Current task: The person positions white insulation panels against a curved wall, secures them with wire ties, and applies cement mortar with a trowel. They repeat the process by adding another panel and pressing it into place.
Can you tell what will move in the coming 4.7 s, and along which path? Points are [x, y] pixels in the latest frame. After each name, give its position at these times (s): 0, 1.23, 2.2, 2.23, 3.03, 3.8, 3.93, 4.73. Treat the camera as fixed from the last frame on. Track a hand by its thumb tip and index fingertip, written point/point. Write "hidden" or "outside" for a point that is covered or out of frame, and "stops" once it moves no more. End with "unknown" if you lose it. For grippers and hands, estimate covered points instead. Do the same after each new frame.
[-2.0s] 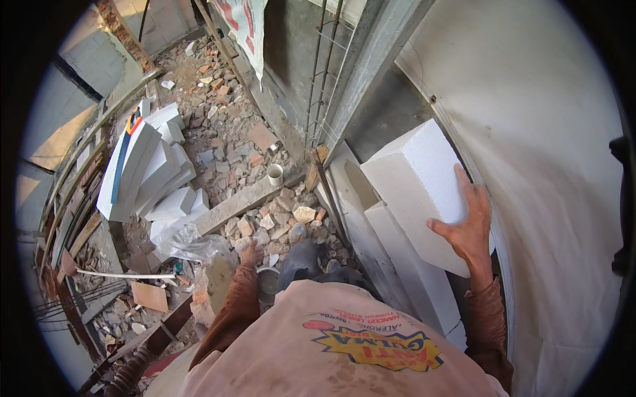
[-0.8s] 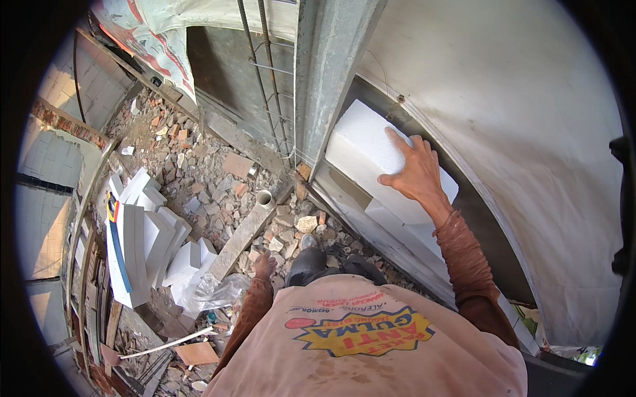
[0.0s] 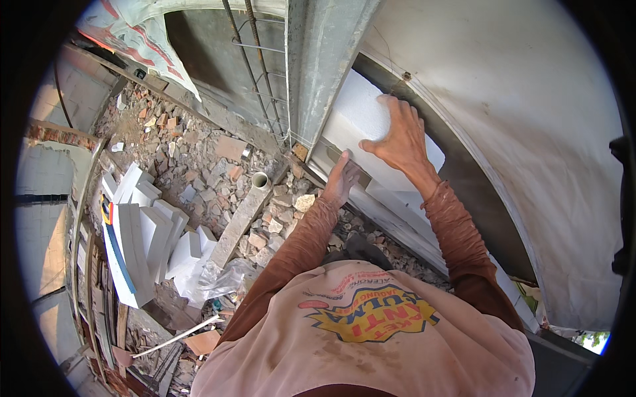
white lightweight concrete block: [366, 124] [345, 140] [353, 156] [353, 157] [347, 148] [348, 150] [349, 149] [344, 147]
left hand: [344, 152]/[355, 156] [269, 251]/[276, 255] [362, 170]/[351, 173] [361, 169]/[349, 172] [354, 165]/[337, 166] [355, 172]/[345, 175] stops
right hand: [368, 142]/[382, 100] [353, 153]/[364, 120] [347, 157]/[357, 124] [349, 154]/[356, 123] [365, 148]/[366, 126] [362, 144]/[372, 132] stops

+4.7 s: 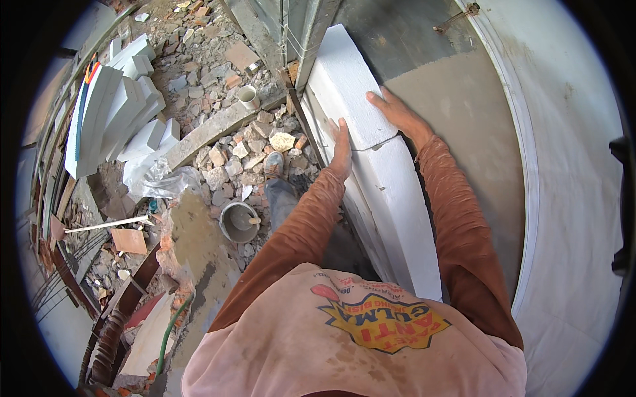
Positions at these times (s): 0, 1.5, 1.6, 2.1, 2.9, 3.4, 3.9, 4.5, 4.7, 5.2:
white lightweight concrete block: [348, 91] [355, 98] [355, 97] [358, 99] [362, 95] [363, 96] [392, 87] [373, 90] [365, 92] [340, 97]
left hand: [340, 121]/[333, 121] [337, 169]/[343, 169] [339, 164]/[344, 164] [355, 157]/[351, 148] [349, 154]/[344, 146] [360, 160]/[351, 147] [294, 176]/[295, 173] [290, 193]/[291, 191] [294, 186]/[293, 184] [360, 143]/[342, 129]
right hand: [367, 95]/[383, 91] [380, 86]/[387, 91] [380, 86]/[387, 91] [383, 87]/[392, 93] [387, 85]/[392, 94] [388, 87]/[394, 95] [409, 83]/[417, 88] unknown

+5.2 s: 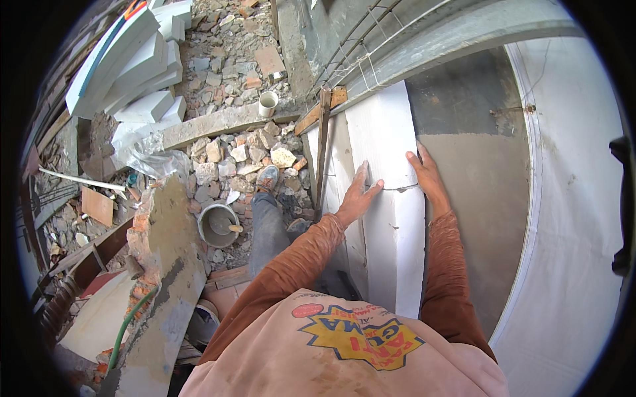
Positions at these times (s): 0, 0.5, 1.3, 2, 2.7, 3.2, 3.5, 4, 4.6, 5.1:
white lightweight concrete block: [384, 136] [392, 132] [393, 128] [383, 125] [390, 127] [397, 140] stops
thin white guide string: hidden hidden hidden hidden hidden hidden hidden [357, 47] [351, 66] [340, 58]
left hand: [382, 182]/[363, 164] [372, 178]/[356, 170] [360, 173]/[347, 177] [359, 175]/[347, 178] [359, 174]/[343, 177] [267, 196]/[263, 196] [274, 170]/[274, 169] [346, 71]/[338, 59] [353, 65]/[343, 63] [348, 57]/[338, 46]
right hand: [410, 152]/[415, 143] [403, 153]/[408, 143] [395, 148]/[400, 138] unknown

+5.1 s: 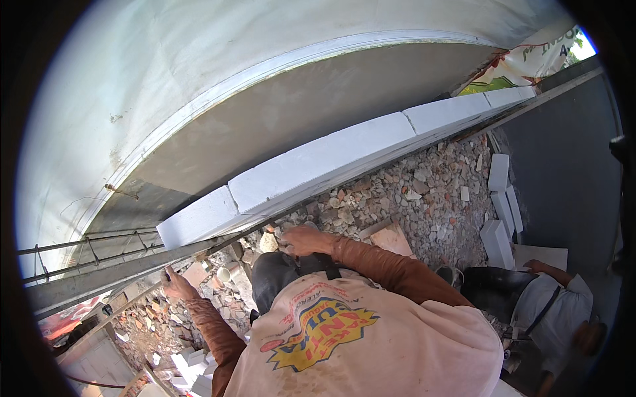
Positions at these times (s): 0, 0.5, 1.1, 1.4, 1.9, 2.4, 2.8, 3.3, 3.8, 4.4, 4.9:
thin white guide string: [171, 264] [172, 259] [176, 267] [183, 268] [190, 277] [185, 278] [179, 283] [187, 278] [182, 274] [187, 292] [179, 278]
left hand: [168, 264]/[164, 268] [169, 263]/[168, 264] [182, 272]/[187, 273] [202, 288]/[208, 287] [203, 293]/[211, 282] [185, 287]/[213, 281] [184, 298]/[195, 302] [196, 310]/[211, 319] [212, 317]/[218, 330] [185, 296]/[198, 301] [175, 296]/[179, 308]
right hand: [289, 251]/[288, 241] [281, 266]/[282, 255] [223, 279]/[223, 270] [191, 286]/[190, 278] [203, 302]/[207, 303] [223, 317]/[226, 316] [218, 323]/[217, 320] [210, 305]/[211, 299] [184, 292]/[185, 295] [206, 312]/[207, 313] [203, 299]/[203, 291]

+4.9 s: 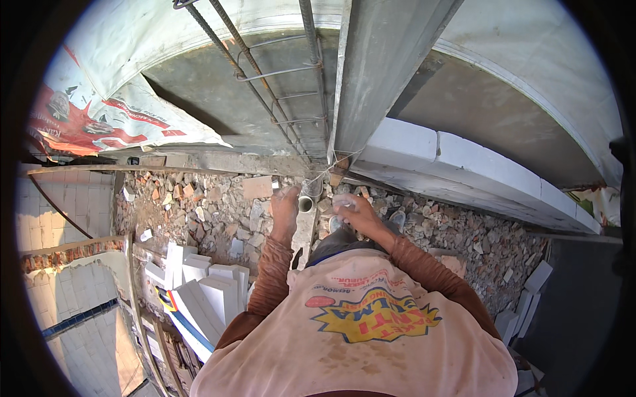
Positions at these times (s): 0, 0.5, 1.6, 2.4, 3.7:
thin white guide string: [326, 171] [339, 152] hidden [319, 146] [282, 127]
left hand: [297, 185]/[294, 199] [291, 256]/[284, 265] [218, 191]/[226, 221] [286, 122]/[301, 132] [293, 123]/[288, 139]
right hand: [336, 208]/[333, 201] [360, 163]/[348, 160] [296, 225]/[287, 208] [301, 177]/[298, 177] [351, 209]/[346, 197]

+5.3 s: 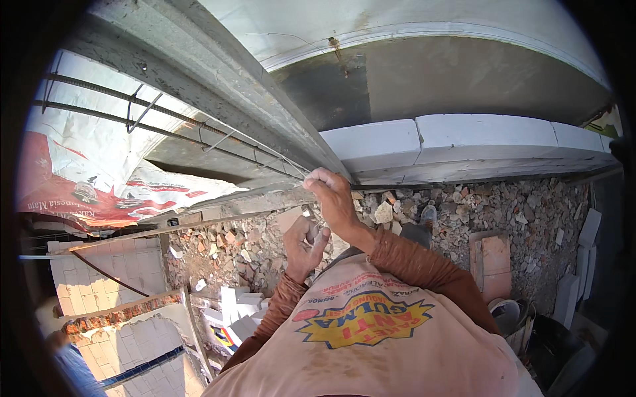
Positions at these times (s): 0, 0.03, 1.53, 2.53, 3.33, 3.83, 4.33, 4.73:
thin white guide string: [293, 169] [295, 172] [310, 137] [313, 165] [311, 163] [304, 165] [310, 167] [310, 174]
left hand: [325, 229]/[318, 233] [325, 225]/[317, 227] [253, 131]/[258, 132] [322, 215]/[330, 212] [314, 207]/[321, 202] [321, 155]/[336, 156] [310, 161]/[315, 160] [300, 152]/[310, 157]
right hand: [309, 181]/[308, 186] [314, 178]/[313, 182] [349, 100]/[350, 103] [336, 183]/[326, 181] [317, 192]/[318, 195] [314, 195]/[315, 197] [326, 193]/[325, 190] [328, 197]/[326, 194]

